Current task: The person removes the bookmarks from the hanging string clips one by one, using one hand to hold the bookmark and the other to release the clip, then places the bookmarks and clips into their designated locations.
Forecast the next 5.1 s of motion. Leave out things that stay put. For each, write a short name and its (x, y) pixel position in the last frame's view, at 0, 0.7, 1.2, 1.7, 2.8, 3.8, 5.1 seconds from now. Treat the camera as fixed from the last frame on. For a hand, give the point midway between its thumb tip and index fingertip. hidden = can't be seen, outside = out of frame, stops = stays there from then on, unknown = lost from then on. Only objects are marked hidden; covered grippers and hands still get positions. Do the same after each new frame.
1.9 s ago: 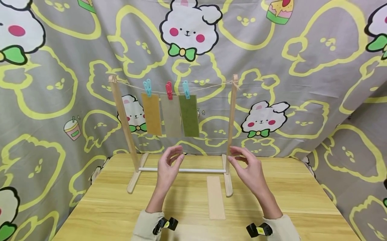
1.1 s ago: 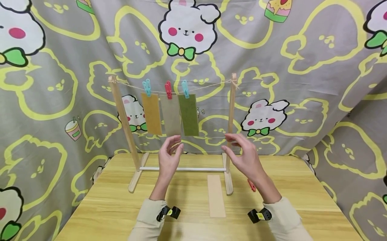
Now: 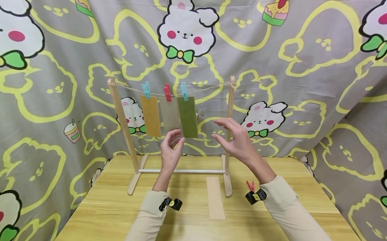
right hand: (214, 130) (208, 121) (206, 115) (203, 109) (193, 88) (181, 84) (181, 86)

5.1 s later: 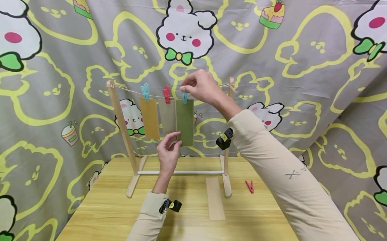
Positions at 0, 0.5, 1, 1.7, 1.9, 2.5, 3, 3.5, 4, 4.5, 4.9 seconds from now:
green bookmark: (184, 123) (184, 122) (183, 123) (182, 125) (184, 125) (184, 130) (182, 138) (184, 143) (185, 147) (187, 152) (190, 153)
blue clothespin: (184, 96) (183, 92) (184, 88) (192, 89) (195, 90) (201, 103) (210, 116) (216, 129) (227, 141) (238, 150) (249, 153)
left hand: (180, 138) (179, 138) (178, 139) (178, 142) (179, 143) (180, 147) (179, 155) (181, 161) (182, 165) (184, 170) (187, 172)
right hand: (180, 88) (178, 82) (180, 77) (191, 79) (195, 83) (203, 97) (213, 112) (219, 128) (233, 141) (245, 152) (258, 155)

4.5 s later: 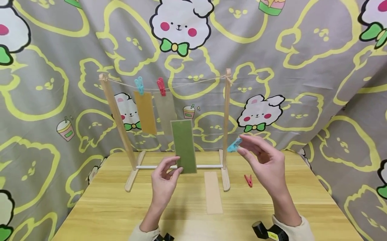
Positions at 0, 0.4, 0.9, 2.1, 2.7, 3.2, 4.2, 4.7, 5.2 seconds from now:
green bookmark: (184, 147) (187, 148) (192, 151) (194, 159) (195, 163) (194, 164) (196, 174) (195, 178) (195, 184)
blue clothespin: (235, 145) (247, 148) (259, 147) (268, 149) (268, 155) (267, 159) (264, 168) (263, 173) (262, 176)
left hand: (181, 165) (184, 167) (189, 169) (191, 175) (191, 177) (190, 177) (191, 186) (191, 190) (191, 195)
right hand: (242, 146) (256, 150) (268, 147) (276, 146) (274, 150) (272, 154) (267, 163) (265, 166) (263, 169)

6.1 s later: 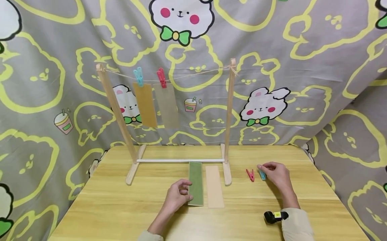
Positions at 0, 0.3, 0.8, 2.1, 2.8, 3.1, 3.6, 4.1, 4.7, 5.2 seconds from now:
left hand: (192, 194) (193, 194) (193, 195) (194, 191) (191, 176) (189, 170) (183, 160) (176, 153) (170, 149) (164, 148)
right hand: (261, 168) (262, 168) (262, 169) (265, 167) (267, 162) (267, 159) (265, 156) (265, 152) (260, 148) (246, 148)

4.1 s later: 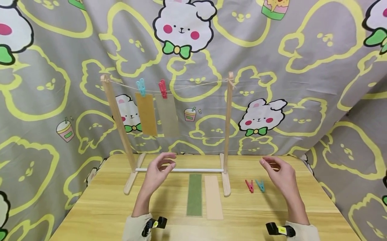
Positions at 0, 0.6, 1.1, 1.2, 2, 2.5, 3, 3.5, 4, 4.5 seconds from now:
left hand: (176, 161) (170, 156) (164, 155) (163, 155) (159, 141) (158, 135) (160, 132) (166, 131) stops
right hand: (264, 160) (259, 157) (245, 157) (242, 156) (218, 141) (210, 132) (199, 125) (193, 117) (182, 108) (177, 97)

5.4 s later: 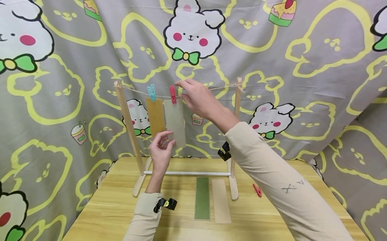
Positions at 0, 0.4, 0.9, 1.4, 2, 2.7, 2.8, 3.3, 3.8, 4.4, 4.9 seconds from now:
gray-beige bookmark: (175, 123) (175, 123) (175, 123) (174, 123) (174, 124) (173, 126) (173, 126) (171, 127) (170, 128) (169, 131) (171, 133)
red clothespin: (173, 94) (173, 94) (174, 95) (173, 96) (174, 93) (177, 85) (177, 85) (183, 84) (194, 85) (208, 97) (219, 107)
left hand: (172, 137) (173, 137) (173, 137) (171, 138) (172, 137) (170, 140) (169, 140) (169, 142) (166, 143) (166, 146) (167, 149)
right hand: (177, 90) (172, 88) (171, 90) (170, 88) (173, 85) (176, 76) (177, 74) (184, 76) (194, 79) (211, 91) (222, 102)

